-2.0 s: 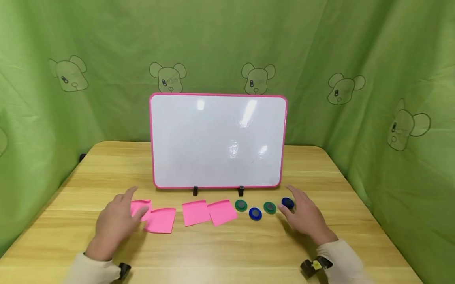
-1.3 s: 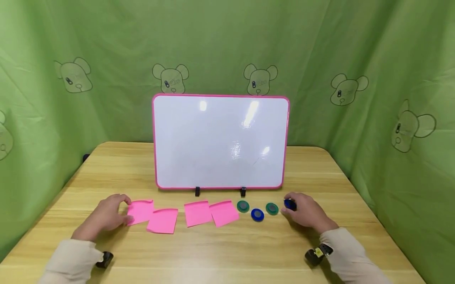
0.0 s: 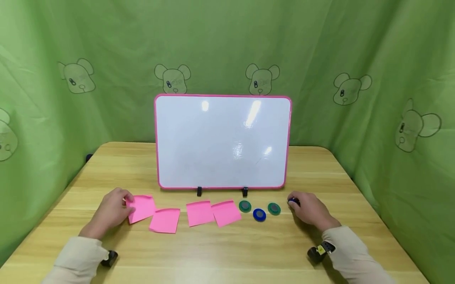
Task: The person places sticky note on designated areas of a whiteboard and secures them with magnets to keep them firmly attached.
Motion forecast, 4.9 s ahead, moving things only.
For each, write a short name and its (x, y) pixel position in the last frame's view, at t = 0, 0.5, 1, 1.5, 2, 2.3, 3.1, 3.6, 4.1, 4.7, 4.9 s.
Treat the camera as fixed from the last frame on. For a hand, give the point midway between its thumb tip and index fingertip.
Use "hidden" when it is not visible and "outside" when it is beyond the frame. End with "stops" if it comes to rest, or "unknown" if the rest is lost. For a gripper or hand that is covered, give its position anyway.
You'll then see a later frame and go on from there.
pink sticky note: (141, 208) (136, 197) (138, 184) (143, 177) (149, 168) (153, 166) (161, 159) (164, 156) (169, 152) (173, 147) (177, 146)
round blue magnet: (294, 201) (294, 196) (293, 187) (291, 179) (286, 172) (284, 167) (272, 155) (259, 149) (250, 141) (241, 137) (239, 136)
left hand: (147, 205) (144, 191) (146, 179) (150, 173) (154, 165) (157, 163) (165, 156) (168, 152) (172, 148) (177, 144) (180, 142)
right hand: (299, 202) (300, 196) (298, 188) (297, 179) (292, 172) (291, 168) (281, 156) (269, 150) (259, 142) (251, 138) (249, 136)

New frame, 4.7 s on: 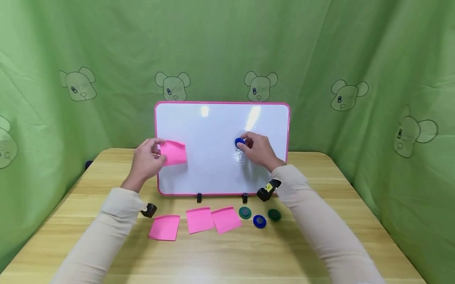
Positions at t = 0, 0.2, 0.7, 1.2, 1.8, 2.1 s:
pink sticky note: (173, 153) (176, 152) (178, 148) (178, 139) (180, 135) (180, 133)
round blue magnet: (240, 143) (238, 141) (230, 139) (223, 137) (217, 137) (215, 137)
left hand: (177, 149) (179, 148) (182, 144) (182, 136) (183, 132) (182, 130)
right hand: (250, 143) (248, 141) (242, 138) (237, 137) (230, 137) (227, 137)

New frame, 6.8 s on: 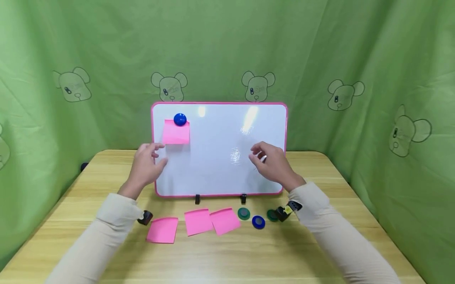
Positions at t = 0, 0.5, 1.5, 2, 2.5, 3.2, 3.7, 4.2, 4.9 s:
pink sticky note: (163, 230) (163, 230) (163, 230) (163, 230) (163, 230) (163, 230) (162, 226) (164, 217) (163, 212)
left hand: (177, 152) (173, 172) (174, 204) (172, 216) (173, 225) (174, 225) (171, 220) (171, 213) (171, 210)
right hand: (261, 153) (277, 174) (278, 202) (277, 211) (278, 212) (280, 213) (281, 214) (279, 210) (279, 210)

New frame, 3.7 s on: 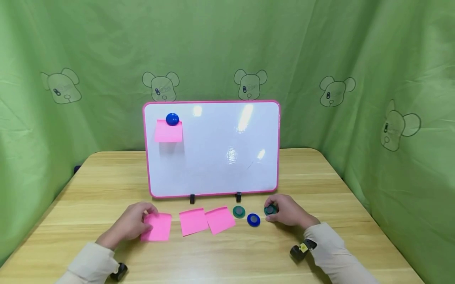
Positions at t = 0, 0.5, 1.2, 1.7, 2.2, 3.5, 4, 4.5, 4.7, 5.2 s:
pink sticky note: (156, 227) (158, 218) (158, 213) (158, 206) (161, 205) (168, 193) (171, 187) (175, 181) (177, 178) (185, 172)
round green magnet: (271, 210) (270, 207) (269, 207) (269, 203) (268, 196) (263, 187) (262, 185) (258, 182) (258, 179) (255, 172)
left hand: (166, 221) (165, 214) (166, 211) (165, 202) (169, 203) (175, 190) (177, 187) (182, 181) (185, 177) (192, 171)
right hand: (276, 211) (274, 207) (274, 207) (273, 204) (272, 197) (270, 187) (269, 184) (267, 179) (267, 177) (265, 171)

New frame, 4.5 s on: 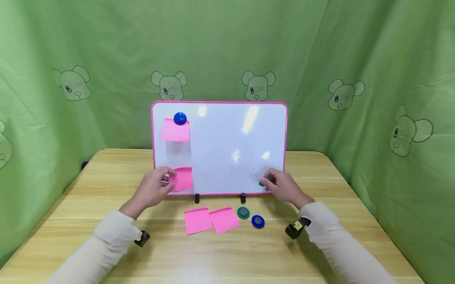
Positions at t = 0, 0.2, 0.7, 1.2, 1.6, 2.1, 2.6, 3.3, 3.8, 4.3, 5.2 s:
pink sticky note: (181, 180) (183, 177) (191, 172) (200, 166) (205, 160) (209, 153) (213, 145) (216, 138) (218, 134) stops
round green magnet: (264, 183) (263, 180) (261, 173) (258, 167) (255, 162) (248, 156) (242, 147) (234, 140) (231, 132) (226, 128) (223, 122)
left hand: (188, 180) (190, 176) (198, 171) (207, 164) (213, 159) (216, 152) (221, 147) (223, 137) (223, 133) stops
right hand: (273, 181) (272, 179) (271, 172) (268, 167) (265, 162) (258, 156) (252, 147) (246, 139) (244, 131) (240, 126) (237, 122)

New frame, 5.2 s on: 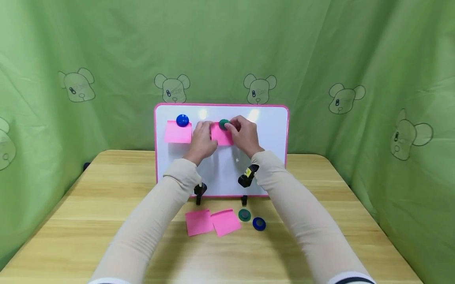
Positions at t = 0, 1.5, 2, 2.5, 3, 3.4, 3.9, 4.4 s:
left hand: (226, 133) (227, 132) (227, 133) (226, 135) (225, 150) (219, 167) (215, 188) (212, 206)
right hand: (239, 124) (242, 125) (246, 126) (252, 131) (259, 146) (262, 165) (262, 187) (263, 206)

